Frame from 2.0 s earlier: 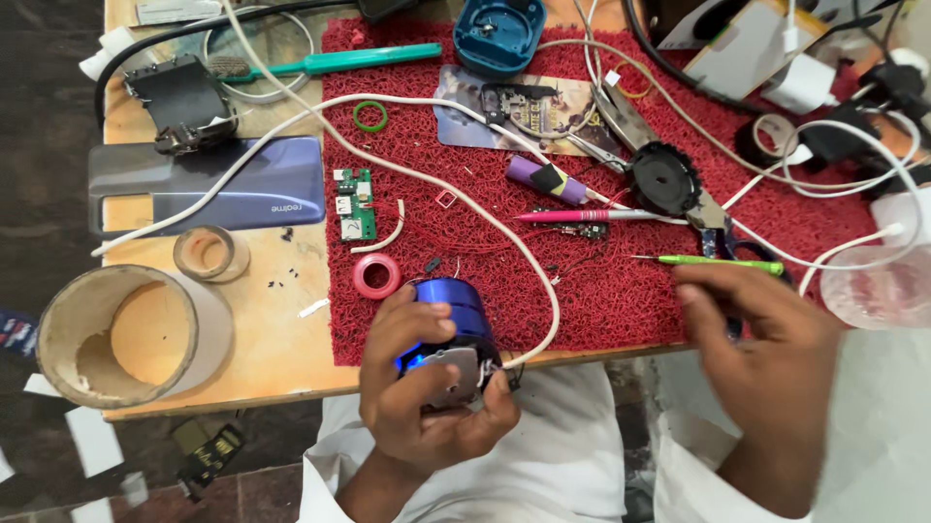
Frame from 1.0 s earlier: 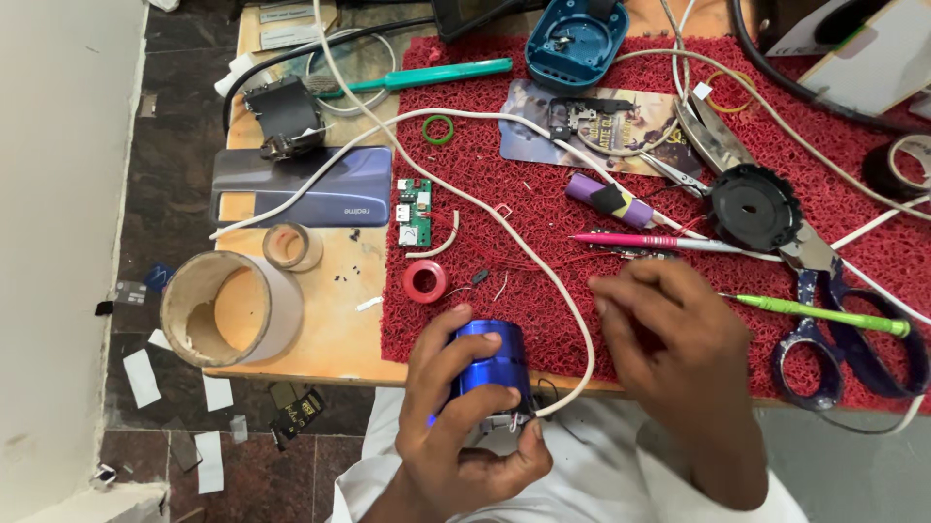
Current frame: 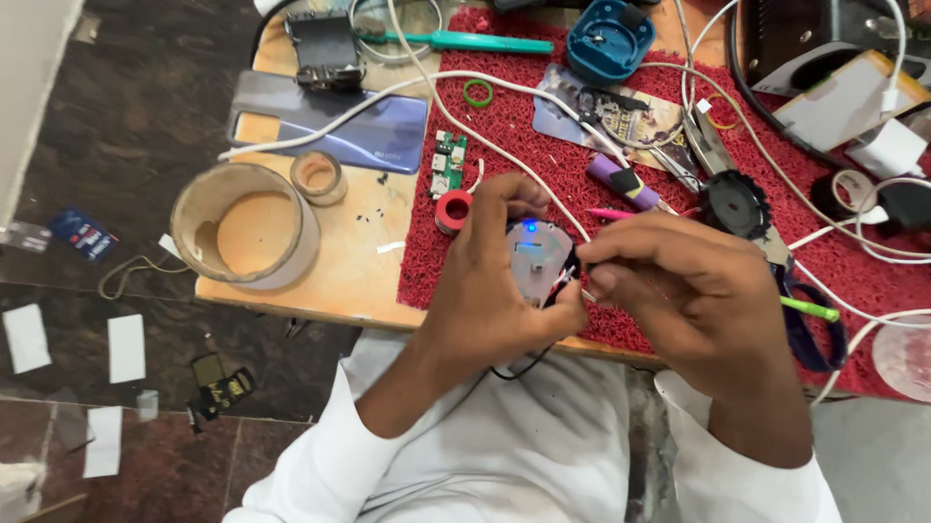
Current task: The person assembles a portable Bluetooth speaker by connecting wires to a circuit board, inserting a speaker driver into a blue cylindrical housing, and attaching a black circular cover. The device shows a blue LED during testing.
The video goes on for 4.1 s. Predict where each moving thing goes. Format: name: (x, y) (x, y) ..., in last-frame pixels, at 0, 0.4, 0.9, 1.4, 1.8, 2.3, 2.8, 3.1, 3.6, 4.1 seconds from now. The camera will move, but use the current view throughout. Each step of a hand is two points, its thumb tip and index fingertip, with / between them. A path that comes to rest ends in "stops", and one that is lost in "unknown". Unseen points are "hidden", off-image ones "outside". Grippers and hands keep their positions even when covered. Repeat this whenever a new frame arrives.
white power cable: (502, 153) (455, 133) (451, 136) (458, 137) (463, 137) (463, 136) (468, 135) (467, 134) (469, 138) (494, 142)
black lanyard cord: (516, 370) (496, 370) (493, 370) (496, 369) (501, 366) (504, 361) (507, 356) (506, 356) (507, 359) hidden
left hand: (573, 287)/(532, 191) (576, 290)/(539, 174) (570, 291)/(535, 177) (575, 293)/(538, 180) (580, 295)/(540, 178) (574, 285)/(538, 175) (577, 289)/(541, 171) (583, 290)/(540, 170) (582, 288)/(538, 173) (586, 285)/(537, 178)
right hand: (606, 282)/(594, 255) (565, 259)/(549, 242) (558, 265)/(536, 247) (564, 273)/(537, 244) (562, 275)/(546, 255) (563, 266)/(546, 242) (563, 268)/(547, 250) (559, 270)/(548, 248) (561, 271)/(550, 253) (611, 276)/(566, 239)

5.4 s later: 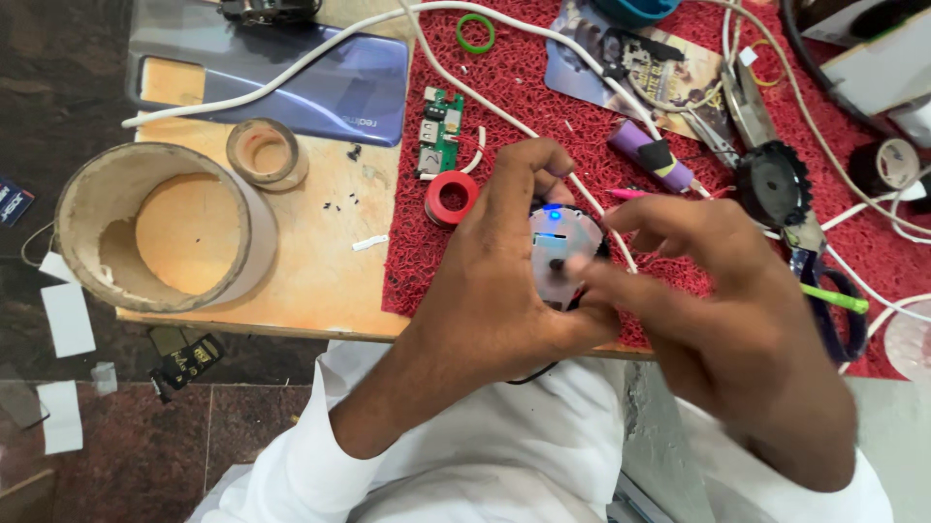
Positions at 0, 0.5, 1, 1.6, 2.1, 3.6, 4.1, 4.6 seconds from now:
blue cylindrical speaker: (563, 254) (560, 258) (557, 264) (558, 263) (559, 265) (562, 275) (561, 272) (559, 268)
black circular cover: (774, 185) (797, 189) (851, 254) (768, 252) (727, 295) (710, 268) (687, 274) (698, 285)
white power cable: (502, 116) (535, 131) (534, 143) stops
black lanyard cord: (532, 375) (539, 385) (537, 395) (532, 393) (533, 393) (529, 396) (530, 392) (529, 387)
left hand: (604, 297)/(560, 155) (601, 291)/(558, 166) (599, 296)/(552, 174) (600, 298)/(556, 177) (602, 300)/(559, 180) (604, 309)/(583, 215) (618, 349)/(580, 217) (614, 345)/(580, 212)
right hand: (641, 289)/(603, 252) (758, 224)/(817, 127) outside/(843, 217) (882, 295)/(733, 208) (745, 370)/(754, 201) (681, 341)/(789, 230) (659, 344)/(767, 242) (676, 364)/(776, 261)

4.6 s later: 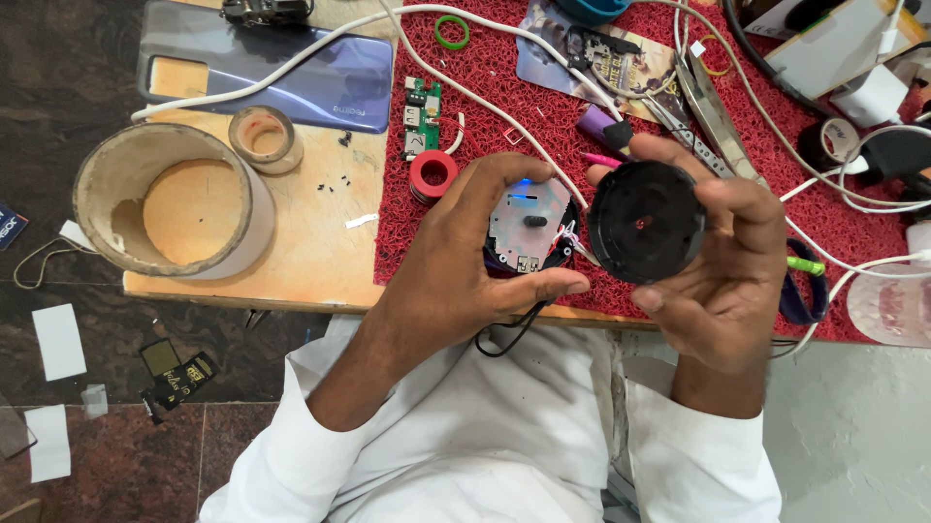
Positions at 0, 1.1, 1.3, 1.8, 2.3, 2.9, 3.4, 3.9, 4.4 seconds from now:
black circular cover: (646, 222) (633, 238) (628, 231) (634, 223) (669, 207) (613, 223) stops
white power cable: (495, 109) (497, 107) (493, 106) (463, 102) (460, 104) (531, 132) (547, 138) (534, 138) (531, 134)
black lanyard cord: (506, 333) (508, 327) (508, 324) (501, 327) (498, 330) (509, 351) (584, 343) (575, 345) hidden
left hand: (581, 290)/(543, 171) (573, 278)/(541, 167) (565, 279)/(542, 165) (560, 278)/(538, 169) (551, 281)/(534, 174) (573, 242)/(530, 185) (558, 237)/(537, 188) (549, 243)/(532, 183) (524, 242)/(535, 185)
right hand: (633, 296)/(703, 188) (606, 306)/(680, 178) (606, 304)/(671, 167) (608, 289)/(662, 158) (621, 246)/(684, 153) (542, 300)/(562, 288) (596, 276)/(609, 257) (578, 266)/(588, 248) (578, 266)/(577, 238)

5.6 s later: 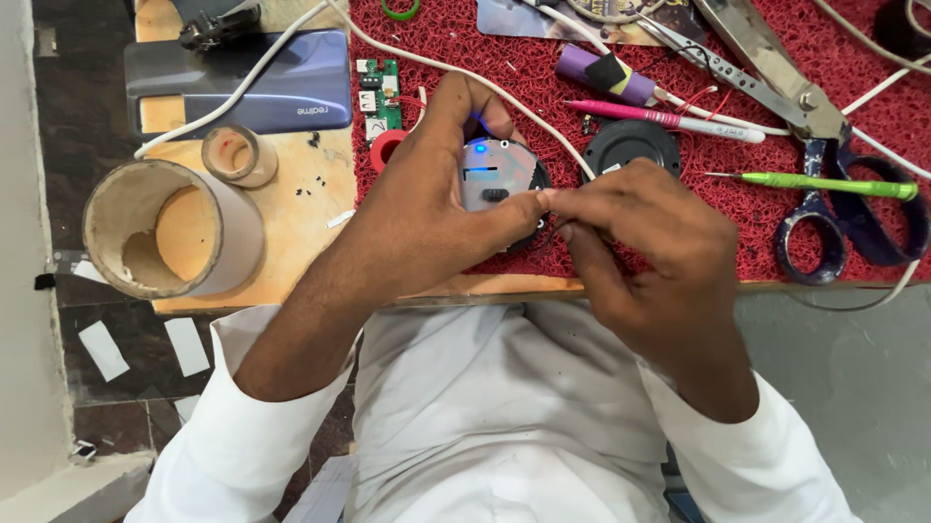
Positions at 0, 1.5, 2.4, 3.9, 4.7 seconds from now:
white power cable: (480, 80) (506, 99) (500, 99) (498, 109) (480, 110)
black lanyard cord: hidden (573, 287) (589, 283) (633, 297) (579, 276)
left hand: (532, 204)/(501, 131) (533, 221)/(539, 177) (540, 208)/(547, 171) (537, 205)/(537, 173) (535, 200)/(540, 175)
right hand: (567, 223)/(551, 187) (556, 265)/(563, 242) (553, 256)/(560, 234) (592, 293)/(609, 269) (542, 246)/(551, 236)

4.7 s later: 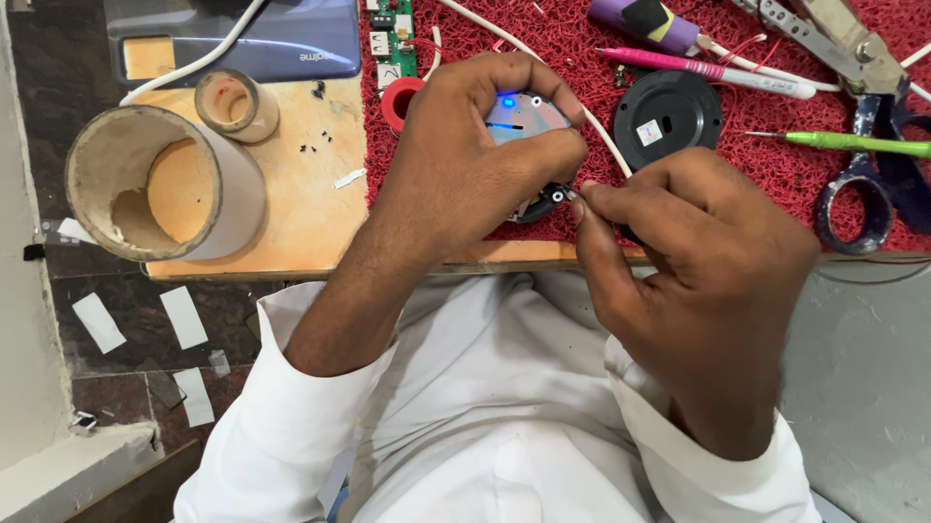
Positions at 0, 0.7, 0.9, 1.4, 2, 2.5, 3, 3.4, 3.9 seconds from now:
white power cable: (516, 44) (516, 38) (516, 35) (501, 27) (498, 30) (497, 31) (496, 28) (489, 30) (481, 30)
black lanyard cord: (626, 232) (626, 238) (636, 244) (661, 261) (657, 225) (648, 215) (660, 209) (651, 233) hidden
right hand: (583, 200)/(596, 187) (585, 201)/(593, 183) (583, 202)/(588, 179) (581, 193)/(594, 157) (581, 196)/(598, 193) (591, 185)/(594, 181) (584, 192)/(586, 190) (583, 185)/(593, 165) (579, 193)/(569, 181)

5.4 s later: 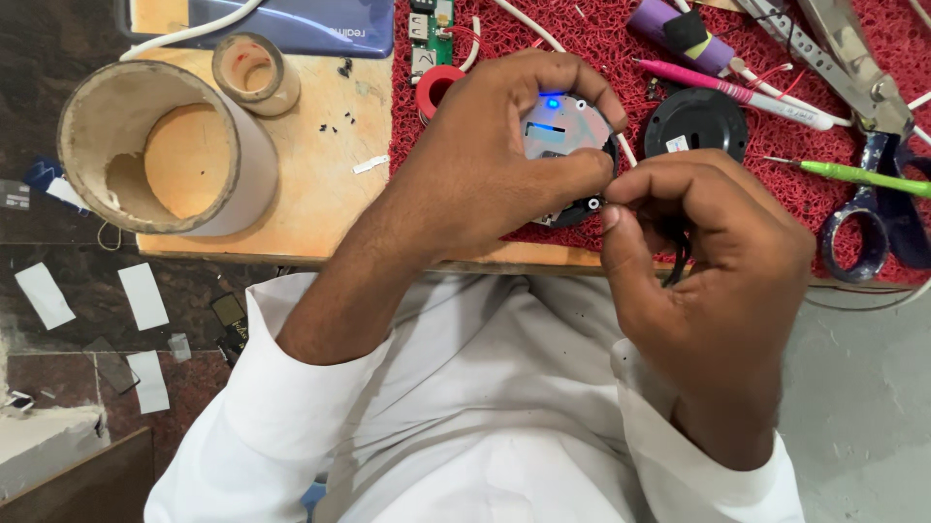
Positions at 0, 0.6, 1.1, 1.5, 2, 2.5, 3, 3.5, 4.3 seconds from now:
blue cylindrical speaker: (564, 150) (562, 154) (562, 153) (560, 153) (559, 159) (560, 161) (556, 158) (548, 165) (560, 169)
white power cable: (545, 36) (550, 40) (547, 40) (545, 40) (554, 49) (564, 47) (583, 54) (593, 73) (640, 110)
black lanyard cord: (676, 247) hidden hidden hidden hidden hidden (677, 224) (663, 236) hidden
left hand: (604, 163)/(617, 134) (607, 171)/(620, 135) (593, 189)/(606, 133) (598, 183)/(610, 138) (596, 183)/(610, 139) (579, 186)/(632, 140) (596, 168)/(620, 130) (588, 178)/(601, 153) (600, 186)/(625, 164)
right hand: (616, 209)/(623, 192) (613, 208)/(617, 190) (612, 207)/(616, 189) (612, 205)/(617, 179) (617, 206)/(609, 178) (620, 210)/(621, 191) (629, 220)/(616, 193) (620, 224)/(616, 206) (628, 221)/(625, 202)

